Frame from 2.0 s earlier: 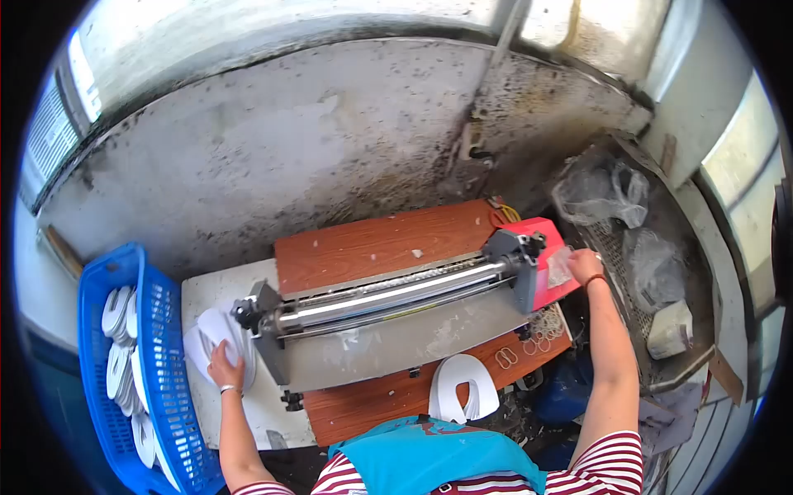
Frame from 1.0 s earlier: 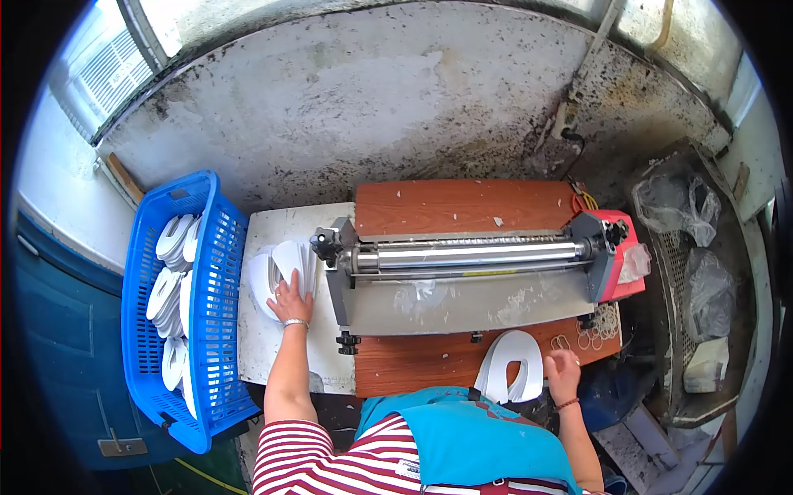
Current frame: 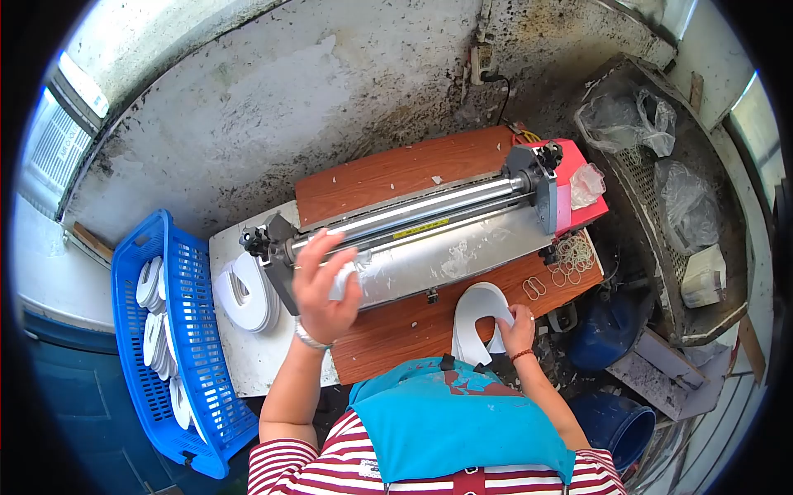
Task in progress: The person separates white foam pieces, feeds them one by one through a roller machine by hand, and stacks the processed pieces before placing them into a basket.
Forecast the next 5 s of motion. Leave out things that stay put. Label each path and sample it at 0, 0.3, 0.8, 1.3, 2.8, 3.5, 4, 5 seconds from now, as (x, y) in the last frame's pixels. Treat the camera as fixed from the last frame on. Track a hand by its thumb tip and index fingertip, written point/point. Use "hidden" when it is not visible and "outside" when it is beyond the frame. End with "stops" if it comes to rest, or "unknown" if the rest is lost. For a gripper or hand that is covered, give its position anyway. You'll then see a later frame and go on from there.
white U-shaped foam piece: (481, 309) (481, 306) (489, 308) (460, 260) (423, 172) (417, 159) (402, 147) hidden
white U-shaped foam piece: hidden hidden hidden hidden (491, 305) (483, 308) (476, 317) (426, 164)
left hand: (348, 274)/(349, 253) (420, 229)/(419, 201) (472, 186)/(463, 183) (441, 184)/(440, 186) (419, 153)/(419, 161) (392, 147)/(397, 134) (374, 140)/(385, 113) (404, 160)/(415, 146)
right hand: (500, 321)/(511, 308) (502, 315)/(511, 303) (512, 320)/(515, 310) (479, 251)/(478, 260) (500, 259)/(499, 258) (494, 325)/(514, 306) (495, 329)/(500, 319) (491, 252)/(490, 255)

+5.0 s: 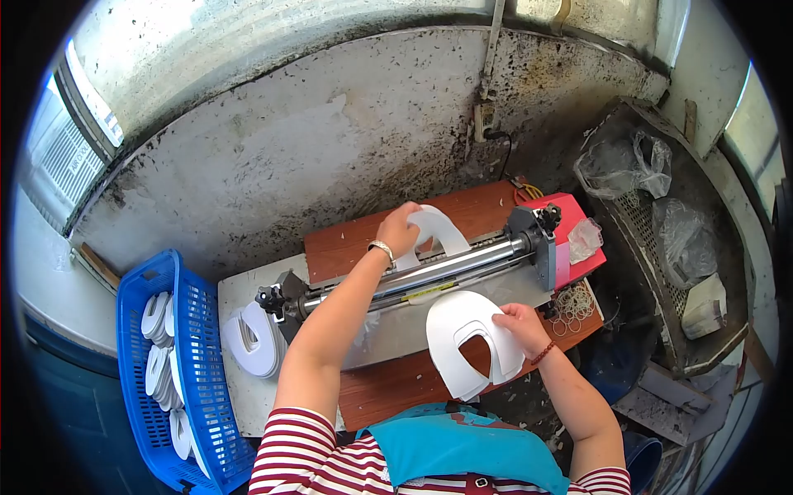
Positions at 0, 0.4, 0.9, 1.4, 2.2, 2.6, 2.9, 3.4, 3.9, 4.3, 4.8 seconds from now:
white U-shaped foam piece: (466, 322) (455, 310) hidden hidden hidden hidden hidden hidden hidden hidden hidden
white U-shaped foam piece: hidden hidden hidden hidden (461, 314) (431, 230) hidden hidden hidden hidden hidden
bunch of white foam pieces: hidden (438, 241) (413, 219) (423, 198) (432, 227) (425, 222) (359, 205) (227, 323) (237, 335) (240, 336) (227, 328)
left hand: (412, 226)/(421, 212) (429, 250)/(438, 245) (425, 240)/(434, 240) (415, 219)/(433, 203) (422, 240)/(430, 238) (417, 224)/(419, 217) (325, 194)/(325, 156) (243, 356)/(245, 334) (266, 365)/(247, 346) (274, 371)/(254, 336) (225, 338)/(221, 316)
right hand: (493, 312)/(491, 314) (484, 298)/(486, 306) (481, 300)/(485, 301) (482, 305)/(485, 308) (476, 297)/(485, 296) (490, 313)/(497, 314) (499, 346)/(507, 347) (445, 374)/(452, 373) (407, 403)/(415, 402) (424, 411)/(432, 411) (388, 419)/(396, 420)

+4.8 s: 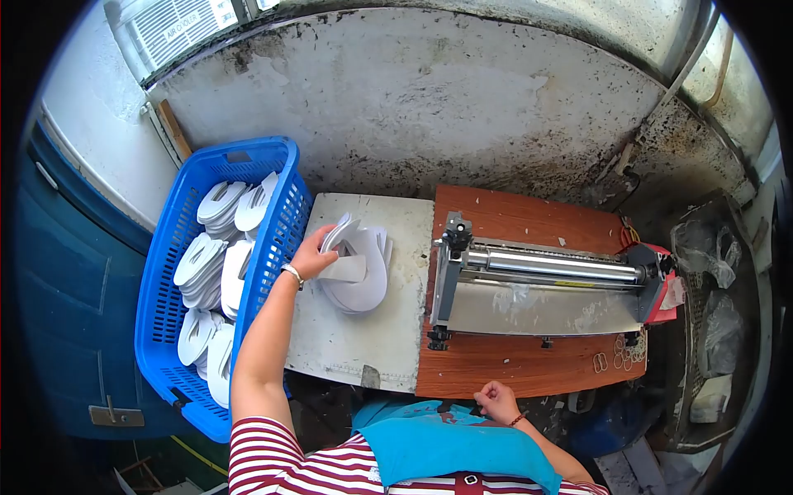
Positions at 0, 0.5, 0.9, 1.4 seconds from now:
bunch of white foam pieces: (341, 245) (339, 244) (309, 206) (343, 259)
left hand: (336, 255)/(338, 229) (330, 257)/(337, 230) (321, 248)/(321, 211) (365, 302)/(362, 257)
right hand: (475, 394)/(481, 396) (398, 358)/(404, 355) (382, 355)/(387, 349) (382, 292)/(378, 296)

